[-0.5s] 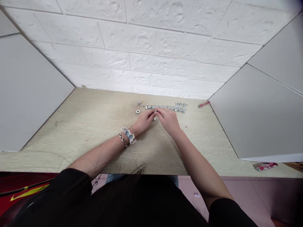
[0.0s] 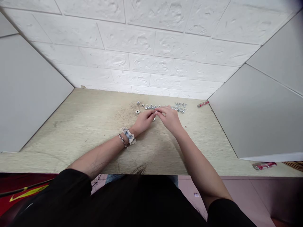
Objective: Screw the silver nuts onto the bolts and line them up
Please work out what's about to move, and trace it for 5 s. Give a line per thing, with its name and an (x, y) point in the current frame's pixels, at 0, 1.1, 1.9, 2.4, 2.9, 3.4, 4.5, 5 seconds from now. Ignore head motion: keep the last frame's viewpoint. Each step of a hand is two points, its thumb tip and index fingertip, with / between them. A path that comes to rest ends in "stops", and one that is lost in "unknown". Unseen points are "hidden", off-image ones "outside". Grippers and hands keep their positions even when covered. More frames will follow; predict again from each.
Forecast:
left hand: (157, 113)/(159, 114) (158, 114)/(160, 115) (158, 115)/(161, 115) (160, 119)/(162, 121) (155, 112)/(157, 115) stops
right hand: (156, 112)/(153, 112) (155, 114)/(158, 114) (155, 113)/(158, 117) (159, 109)/(153, 106) (156, 112)/(151, 106) (156, 112)/(161, 119) (159, 113)/(153, 111) (159, 111)/(157, 113)

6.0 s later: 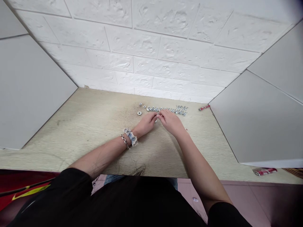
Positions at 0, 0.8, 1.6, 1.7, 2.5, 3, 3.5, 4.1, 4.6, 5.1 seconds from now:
right hand: (158, 115)/(159, 118) (159, 114)/(159, 117) (160, 115)/(155, 114) (160, 116)/(155, 114) (160, 117)/(153, 113) (158, 115)/(159, 119) (160, 116)/(155, 116) (161, 113)/(161, 116) (158, 117)/(157, 118) (156, 114)/(158, 122)

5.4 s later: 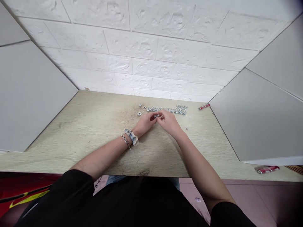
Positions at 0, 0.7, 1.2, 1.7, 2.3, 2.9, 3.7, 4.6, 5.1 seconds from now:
left hand: (156, 119)/(159, 114) (157, 119)/(160, 116) (159, 120)/(160, 121) (158, 120)/(161, 118) (158, 119)/(161, 115) (158, 119)/(161, 115) (156, 120)/(159, 114) (157, 119)/(160, 115) (158, 119)/(160, 117)

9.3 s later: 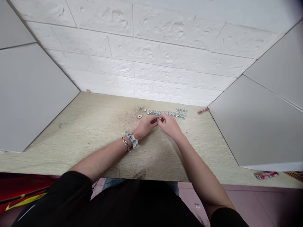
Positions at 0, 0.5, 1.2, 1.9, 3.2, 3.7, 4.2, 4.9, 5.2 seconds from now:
silver bolt: (158, 119) (158, 118) (157, 120) (158, 120) (158, 119) (158, 120) (157, 120) (163, 123) (166, 124)
silver nut: (159, 119) (158, 118) (159, 119) (159, 120) (159, 119) hidden hidden hidden (166, 125)
left hand: (158, 123)/(161, 118) (158, 122)/(161, 119) (159, 123)/(161, 121) (159, 123)/(161, 118) (158, 123)/(161, 118) (159, 123)/(161, 120) (159, 123)/(160, 120) (160, 124)/(162, 122) (160, 124)/(162, 125)
right hand: (160, 121)/(157, 121) (158, 120)/(159, 121) (157, 119)/(159, 123) (160, 121)/(159, 122) (159, 121)/(157, 122) (159, 121)/(159, 125) (159, 121)/(159, 125) (168, 120)/(168, 125) (168, 113)/(170, 120)

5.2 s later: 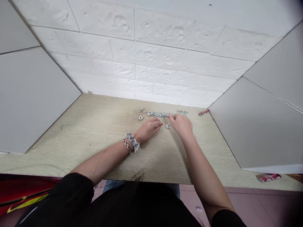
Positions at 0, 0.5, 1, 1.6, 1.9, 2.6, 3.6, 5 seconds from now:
silver bolt: hidden hidden hidden hidden hidden (178, 111) (164, 131) hidden
left hand: (161, 126)/(164, 127) (161, 125)/(164, 125) (161, 125)/(164, 125) (160, 125)/(163, 125) (159, 124)/(163, 124) (160, 124)/(163, 124) (168, 134)/(161, 139) unknown
right hand: (169, 115)/(172, 121) (173, 102)/(174, 102) (171, 107)/(172, 109) (179, 112)/(177, 112) (180, 113)/(177, 113) (178, 111)/(178, 110) (148, 111)/(146, 111) (140, 117)/(139, 118)

